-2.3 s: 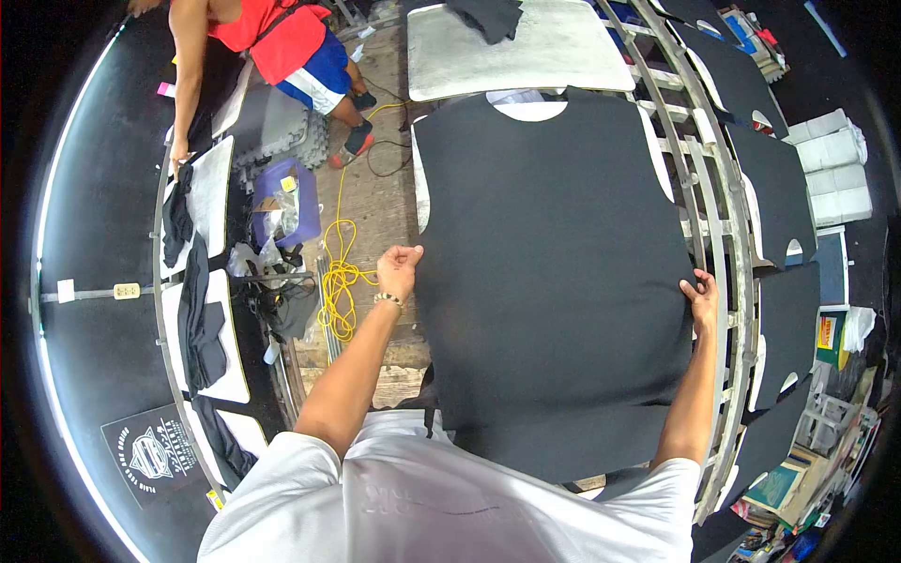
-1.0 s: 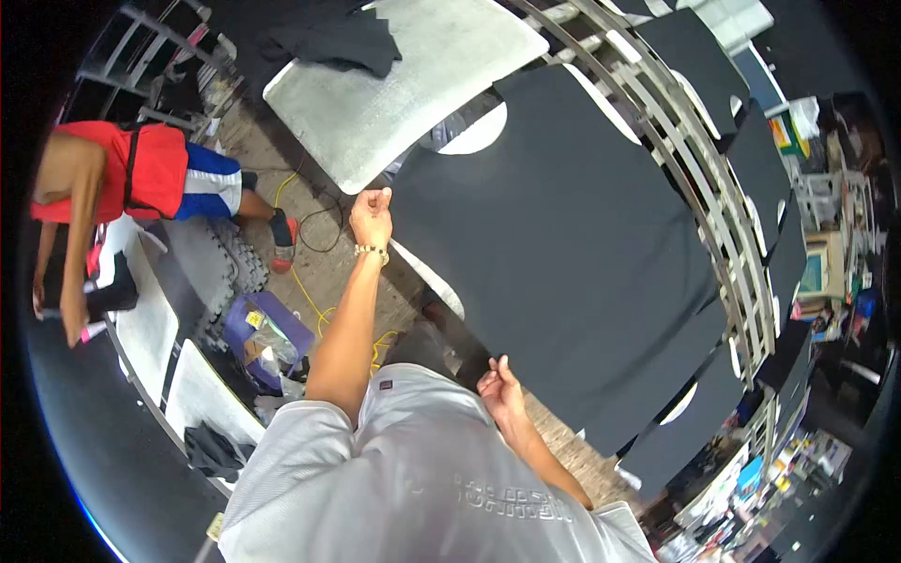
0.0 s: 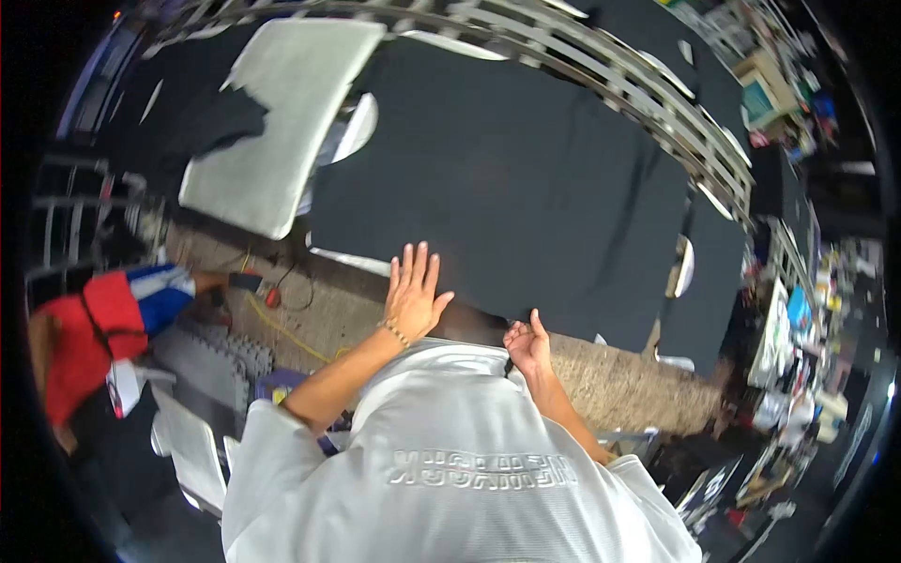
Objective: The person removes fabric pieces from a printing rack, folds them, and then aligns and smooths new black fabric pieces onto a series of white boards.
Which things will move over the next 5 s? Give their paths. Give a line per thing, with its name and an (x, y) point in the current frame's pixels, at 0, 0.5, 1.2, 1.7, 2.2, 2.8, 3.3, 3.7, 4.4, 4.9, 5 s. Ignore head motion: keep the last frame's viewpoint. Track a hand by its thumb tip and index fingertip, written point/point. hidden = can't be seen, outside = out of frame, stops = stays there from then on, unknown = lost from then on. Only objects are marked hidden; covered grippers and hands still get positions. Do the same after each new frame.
black fabric shirt panel: (500, 190) (540, 201) (506, 181) (465, 164) (451, 166) (439, 181) stops
black fabric shirt panel: (204, 124) (204, 124) (204, 124) (204, 124) (204, 124) (204, 124) (204, 124) (195, 126) (113, 70) outside outside
left hand: (448, 290)/(435, 253) (579, 343)/(588, 310) (567, 295)/(575, 271) (517, 290)/(515, 279) (530, 282)/(507, 283) (487, 314)/(486, 316) (270, 181)/(265, 183) (239, 121)/(233, 122) unknown
right hand: (533, 308)/(527, 314) (583, 328)/(583, 338) (616, 113)/(619, 104) (571, 115)/(571, 110) (566, 128)/(563, 122) (528, 164)/(515, 132) (420, 127)/(425, 124) (253, 110)/(259, 102) unknown

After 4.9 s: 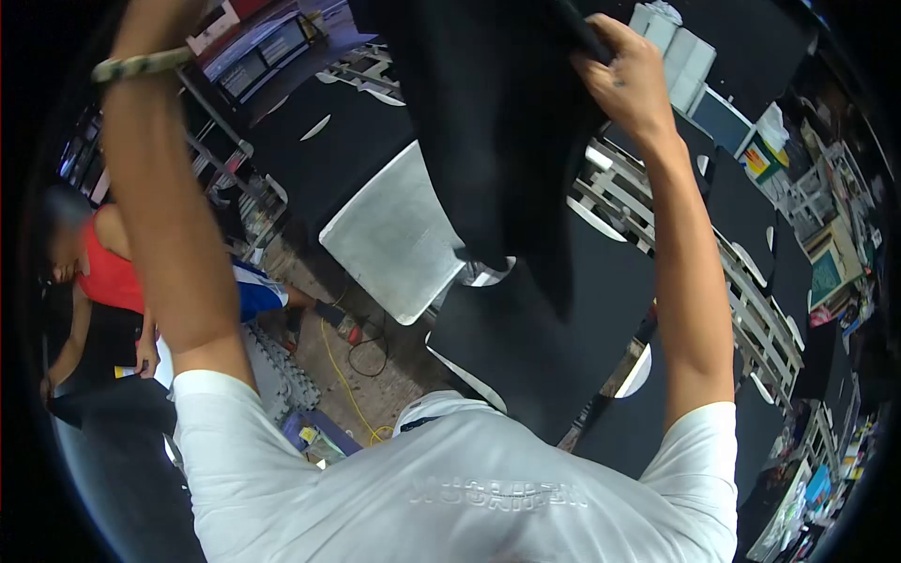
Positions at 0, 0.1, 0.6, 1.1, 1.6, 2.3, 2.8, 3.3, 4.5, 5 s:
black fabric shirt panel: (500, 127) (513, 140) (558, 139) (479, 189) (479, 245) (475, 288) (490, 289) (480, 262) (515, 230) (480, 242)
right hand: (579, 46)/(579, 23) (641, 87)/(636, 57) (784, 130)/(780, 103) (699, 279)/(695, 257) (658, 343)/(657, 343) (570, 431)/(567, 422) (579, 437)/(572, 423) (634, 390)/(634, 378) (664, 264)/(657, 272) (639, 369)/(644, 360)

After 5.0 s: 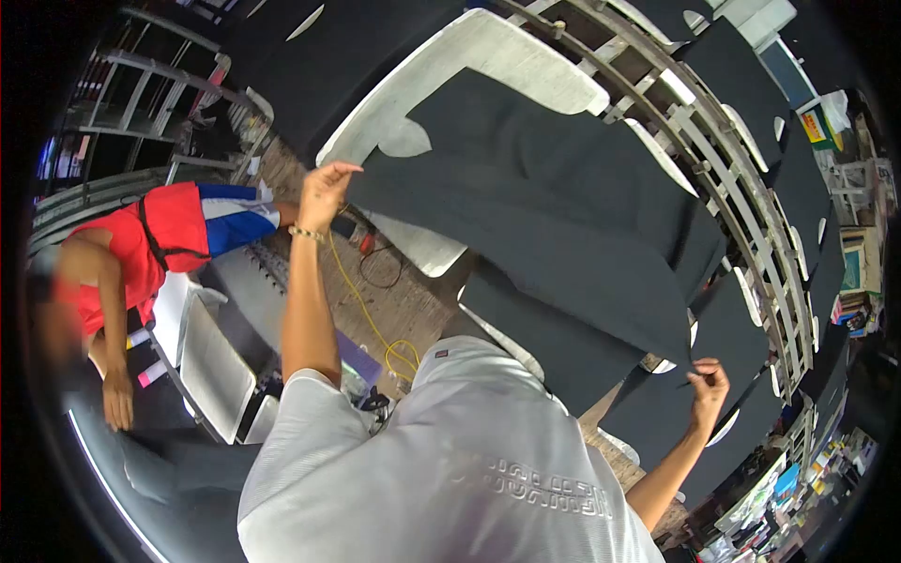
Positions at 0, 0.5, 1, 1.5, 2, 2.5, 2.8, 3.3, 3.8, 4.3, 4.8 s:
black fabric shirt panel: (549, 204) (529, 237) (522, 237) (525, 238) (532, 236) (567, 222) (580, 214) (588, 224) (599, 239) (590, 533) (678, 509)
left hand: (353, 172)/(359, 170) (368, 235)/(368, 229) (369, 247)/(358, 237) (367, 252)/(356, 245) (373, 252)/(368, 246) (471, 238)/(475, 210) (498, 224)/(496, 214) (501, 211)/(493, 212) (485, 259)/(482, 237) unknown
right hand: (690, 374)/(698, 367) (648, 386)/(641, 384) (637, 377)/(646, 375) (645, 378)/(648, 376) (633, 374)/(650, 371) (502, 228)/(498, 219) (523, 230)/(512, 230) (533, 239)/(526, 236) (516, 262)/(500, 240) (748, 501)/(798, 425) (847, 448)/(842, 396)

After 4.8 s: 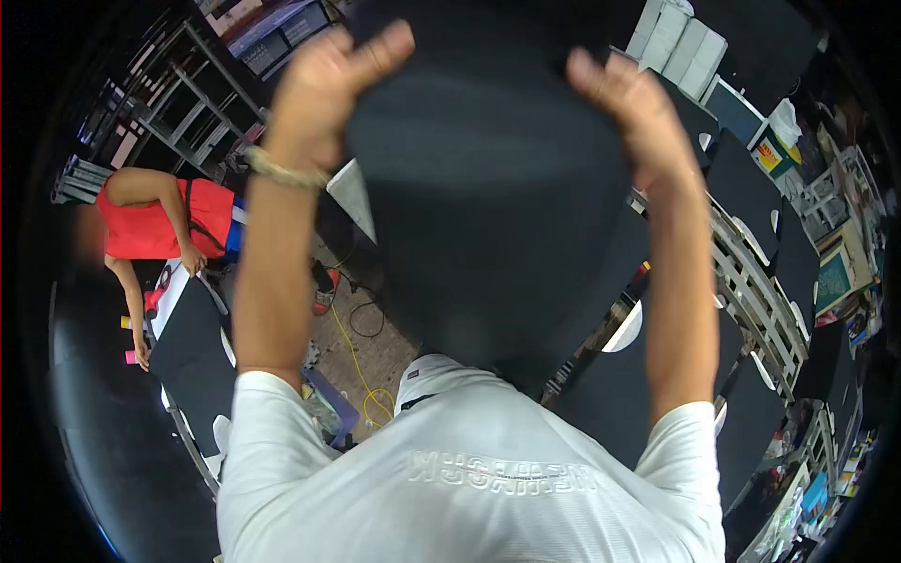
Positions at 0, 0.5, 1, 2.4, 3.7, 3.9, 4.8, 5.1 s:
black fabric shirt panel: (493, 190) (479, 261) (476, 262) (515, 262) (436, 216) (437, 217) (444, 210) (440, 208)
left hand: (402, 35)/(399, 40) (445, 206)/(448, 207) (444, 211)/(444, 211) (464, 230)/(460, 216) (376, 246)/(383, 252) (374, 257)/(378, 263) (453, 236)/(444, 229) (440, 235)/(444, 220)
right hand: (567, 65)/(577, 81) (521, 233)/(516, 228) (523, 243)/(528, 237) (542, 214)/(551, 211) (521, 261)/(537, 257) (537, 252)/(549, 253) (466, 273)/(469, 270) (460, 286)/(464, 286)

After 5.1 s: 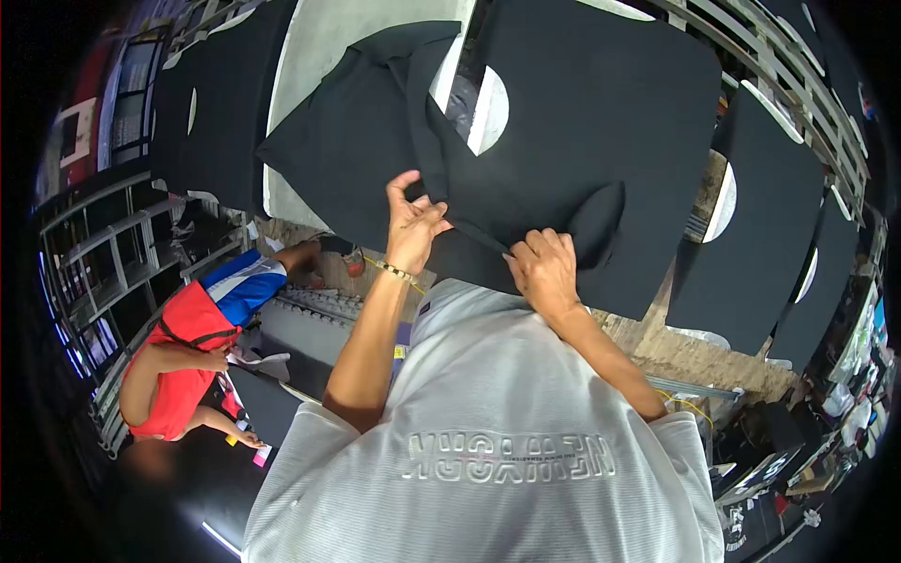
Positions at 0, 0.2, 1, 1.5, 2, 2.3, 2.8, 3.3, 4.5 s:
black fabric shirt panel: (415, 162) (422, 169) (491, 200) (535, 224) (502, 205) (491, 218) (454, 238) (393, 302) (102, 250)
left hand: (443, 199)/(431, 172) (422, 224)/(444, 204) (622, 208)/(630, 164) (620, 205)/(616, 198) (602, 241)/(610, 223) (577, 300)/(573, 305) (576, 302)/(577, 301) (489, 327)/(437, 311) (69, 401)/(73, 397)
right hand: (512, 255)/(518, 254) (542, 268)/(551, 251) (652, 212)/(633, 196) (647, 234)/(653, 216) (645, 244)/(641, 245) (629, 279)/(632, 271) (608, 303)/(620, 275) (491, 386)/(456, 377) unknown

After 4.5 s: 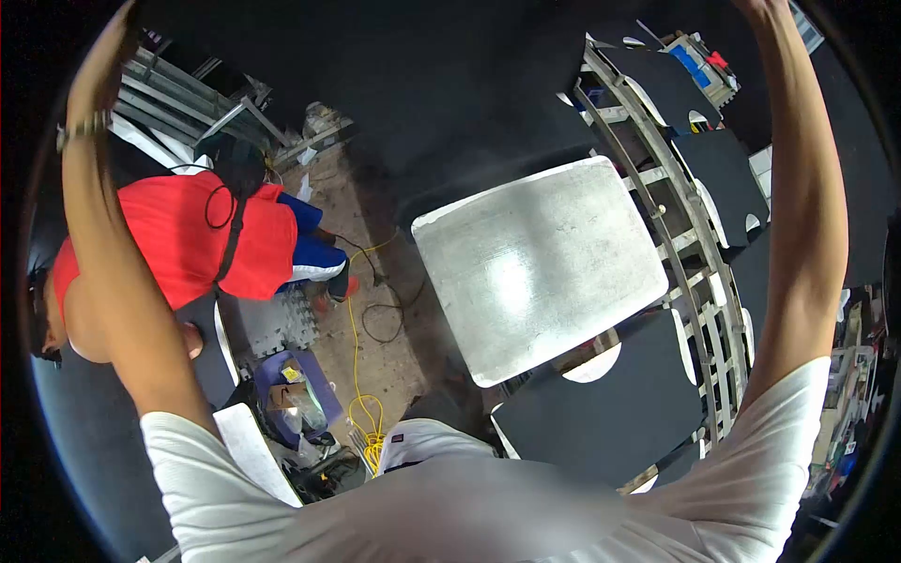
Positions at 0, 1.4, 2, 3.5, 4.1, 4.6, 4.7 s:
black fabric shirt panel: (422, 70) (582, 320) (573, 332) stops

